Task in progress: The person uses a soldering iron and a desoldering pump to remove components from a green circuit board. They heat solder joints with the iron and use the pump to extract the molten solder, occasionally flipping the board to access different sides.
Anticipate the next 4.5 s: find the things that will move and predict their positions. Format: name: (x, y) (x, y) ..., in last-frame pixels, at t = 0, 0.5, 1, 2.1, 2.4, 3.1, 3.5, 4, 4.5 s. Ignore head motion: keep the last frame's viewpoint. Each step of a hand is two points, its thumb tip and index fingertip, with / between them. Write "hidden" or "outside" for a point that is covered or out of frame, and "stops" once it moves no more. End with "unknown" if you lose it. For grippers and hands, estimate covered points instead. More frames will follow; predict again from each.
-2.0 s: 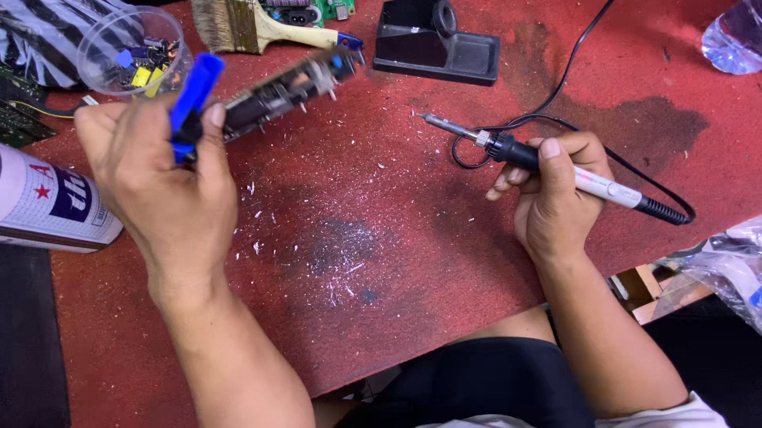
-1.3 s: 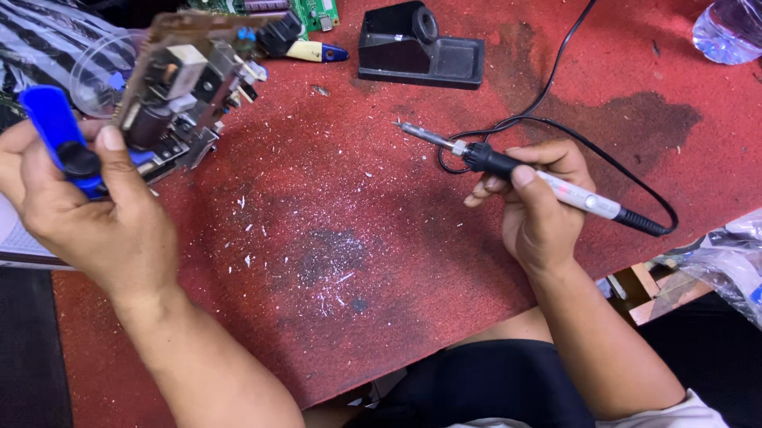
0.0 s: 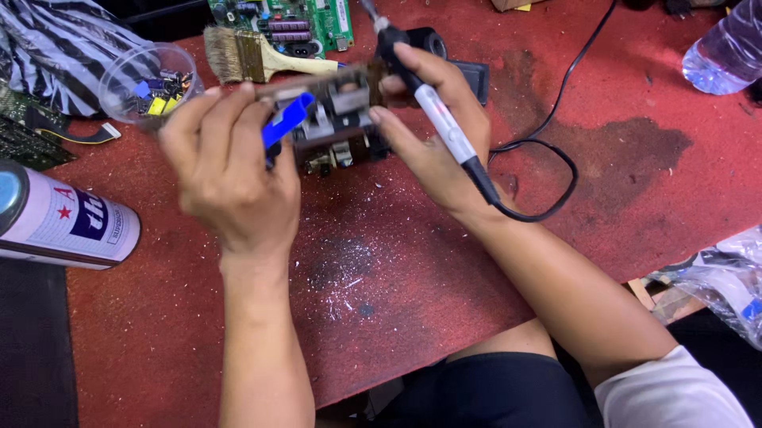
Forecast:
green circuit board: (312, 117) (272, 102) (266, 102) (253, 107) (273, 139) (293, 158) (292, 161) (291, 160) (284, 161)
white and black soldering iron: (426, 97) (366, 78) (361, 84) (365, 86) (419, 83) (411, 111) (409, 120) (420, 119) (425, 149)
blue and silver desoldering pump: (273, 139) (285, 125) (283, 129) (281, 135) (283, 149) (274, 167) (263, 172) (260, 175) (254, 184)
left hand: (267, 101)/(263, 99) (302, 124)/(258, 69) (300, 130)/(261, 76) (299, 130)/(263, 87) (291, 117)/(263, 95) (301, 135)/(270, 149) (297, 139)/(266, 154) (296, 139)/(262, 154) (336, 178)/(252, 122)
right hand: (376, 108)/(404, 54) (341, 76)/(322, 24) (336, 79)/(321, 45) (334, 95)/(323, 43) (367, 103)/(409, 41) (376, 141)/(401, 81) (376, 156)/(400, 91) (386, 145)/(405, 95) (371, 159)/(407, 118)

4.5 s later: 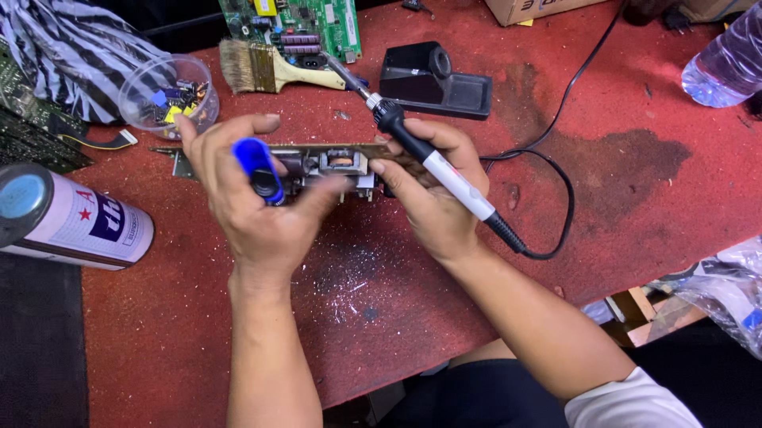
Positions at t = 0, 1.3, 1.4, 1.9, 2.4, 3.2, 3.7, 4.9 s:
green circuit board: (298, 166) (241, 239) (256, 244) (274, 234) (273, 239) (287, 233) (298, 228) (329, 172)
white and black soldering iron: (429, 157) (357, 220) (372, 222) (359, 213) (405, 196) (380, 179) (400, 183) (474, 115)
blue and silver desoldering pump: (268, 188) (265, 399) (190, 409) (208, 388) (253, 374) (257, 347) (187, 306) (286, 206)
left hand: (345, 183)/(267, 130) (267, 377)/(272, 392) (208, 355)/(190, 398) (223, 349)/(187, 346) (295, 329)/(220, 303) (269, 300)/(235, 273) (197, 255)/(162, 251) (313, 174)/(286, 138)
right hand: (377, 166)/(412, 128) (361, 260)/(354, 219) (366, 247)/(363, 203) (379, 249)/(355, 200) (410, 245)/(394, 180) (370, 225)/(368, 159) (383, 225)/(384, 163) (468, 114)/(451, 101)

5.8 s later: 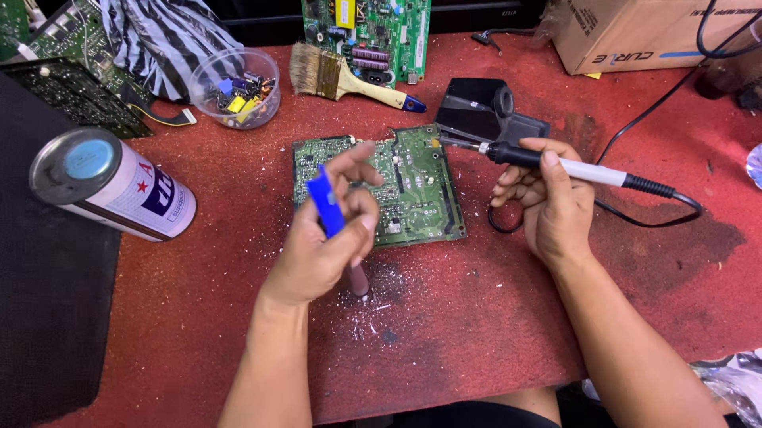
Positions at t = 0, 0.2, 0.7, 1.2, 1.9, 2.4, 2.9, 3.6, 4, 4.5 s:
white and black soldering iron: (551, 163) (554, 164) (554, 164) (555, 164) (640, 139) (542, 99) (549, 93) stops
blue and silver desoldering pump: (339, 235) (331, 229) (339, 234) (346, 240) (321, 225) (342, 234) (370, 246) (376, 250) (395, 272) (415, 280)
left hand: (377, 224)/(370, 148) (363, 207)/(356, 141) (371, 225)/(376, 155) (388, 227)/(389, 166) (353, 204)/(353, 153) (370, 228)/(348, 137) (391, 246)/(351, 140) (394, 248)/(353, 144) (412, 255)/(369, 177) (432, 259)/(387, 204)
right hand: (555, 155)/(528, 140) (561, 154)/(528, 141) (561, 154)/(528, 141) (554, 153)/(524, 145) (649, 126)/(623, 122) (537, 99)/(526, 102) (412, 186)/(415, 181) (437, 167)/(415, 179) (444, 169)/(412, 170) (431, 193)/(416, 165)

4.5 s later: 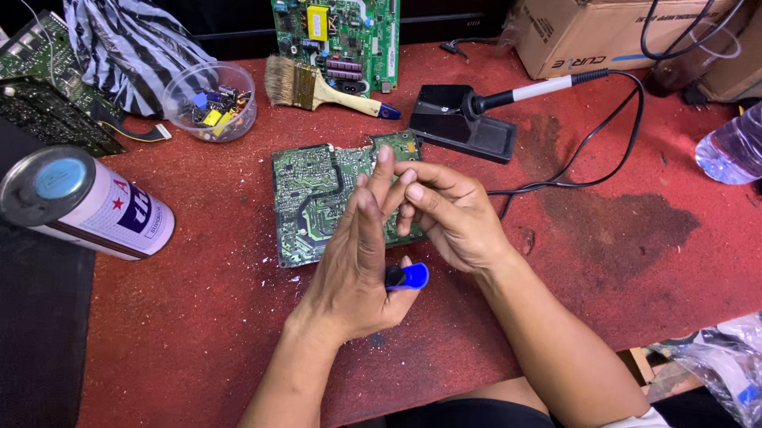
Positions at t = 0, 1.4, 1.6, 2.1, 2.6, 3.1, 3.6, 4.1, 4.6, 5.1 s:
white and black soldering iron: (512, 95) (512, 95) (512, 95) (512, 95) (512, 94) (537, 143) (497, 173) (494, 186) (522, 198) (519, 198)
blue and silver desoldering pump: (399, 277) (396, 274) (395, 271) (345, 235) (349, 217) (323, 205) (263, 187) (208, 193) (258, 189) (298, 179)
left hand: (415, 257)/(368, 203) (410, 258)/(368, 190) (411, 262)/(366, 173) (374, 217)/(327, 146) (381, 221)/(341, 163) (352, 196)/(298, 154) (276, 175)/(221, 148) (216, 176)/(142, 173) (260, 184)/(237, 158) (311, 175)/(290, 145)
right hand: (410, 195)/(394, 169) (407, 183)/(400, 181) (416, 168)/(398, 184) (515, 117)/(488, 127) (508, 80)/(510, 90) (540, 121)/(521, 139) (496, 159)/(478, 161) (493, 169)/(474, 170) (520, 179)/(510, 179) (497, 186)/(506, 181)

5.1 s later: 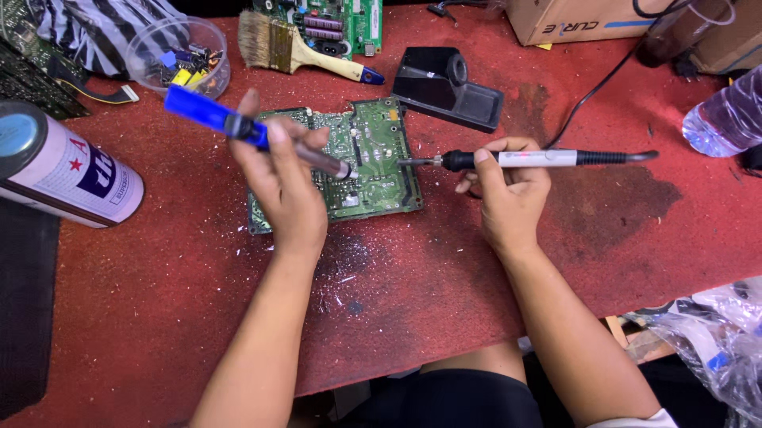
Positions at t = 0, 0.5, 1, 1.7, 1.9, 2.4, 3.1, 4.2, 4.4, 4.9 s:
white and black soldering iron: (498, 159) (501, 154) (491, 158) (480, 163) (480, 164) (466, 167) (480, 166) (475, 179) (475, 183) (474, 217)
blue and silver desoldering pump: (264, 137) (283, 126) (292, 129) (296, 132) (292, 131) (288, 127) (307, 130) (333, 132) (332, 133) (208, 111)
left hand: (278, 132)/(255, 100) (290, 124)/(272, 95) (303, 126)/(284, 93) (305, 127)/(289, 97) (299, 125)/(282, 94) (298, 121)/(285, 91) (320, 127)/(307, 94) (345, 130)/(337, 97) (345, 130)/(335, 96) (234, 128)/(188, 93)
right hand: (479, 152)/(488, 147) (485, 154)/(485, 151) (486, 159)/(484, 152) (477, 164)/(477, 156) (478, 164)/(478, 156) (462, 169)/(463, 160) (480, 165)/(481, 160) (473, 177)/(473, 173) (470, 181)/(473, 175) (470, 214)/(472, 210)

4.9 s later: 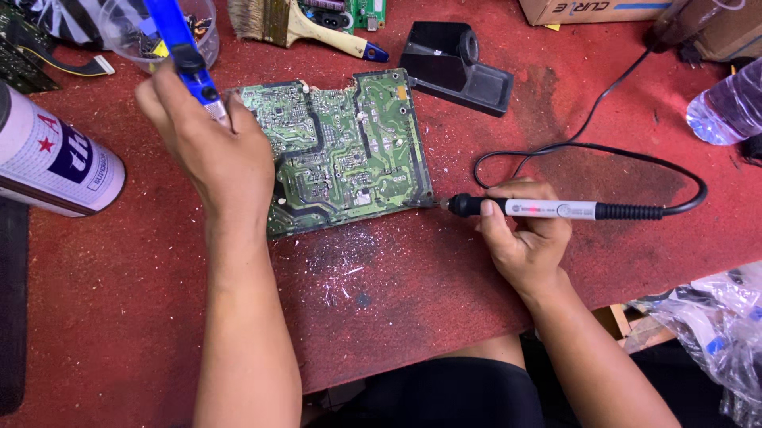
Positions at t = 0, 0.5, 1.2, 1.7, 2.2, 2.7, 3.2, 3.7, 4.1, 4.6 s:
white and black soldering iron: (505, 207) (508, 223) (507, 227) (503, 246) (500, 273) (493, 267) (492, 264) (489, 264) (487, 264) (484, 268)
blue and silver desoldering pump: (200, 83) (257, 113) (266, 116) (265, 114) stops
left hand: (230, 105)/(178, 61) (299, 118)/(252, 90) (336, 144)/(259, 97) stops
right hand: (487, 202)/(488, 198) (492, 217)/(500, 210) (495, 220)/(492, 214) (491, 242)/(488, 230) (483, 268)/(490, 259) (477, 266)/(484, 254) (476, 260)/(482, 252) (472, 258)/(481, 253) (469, 259)/(480, 251) (465, 261)/(474, 254)

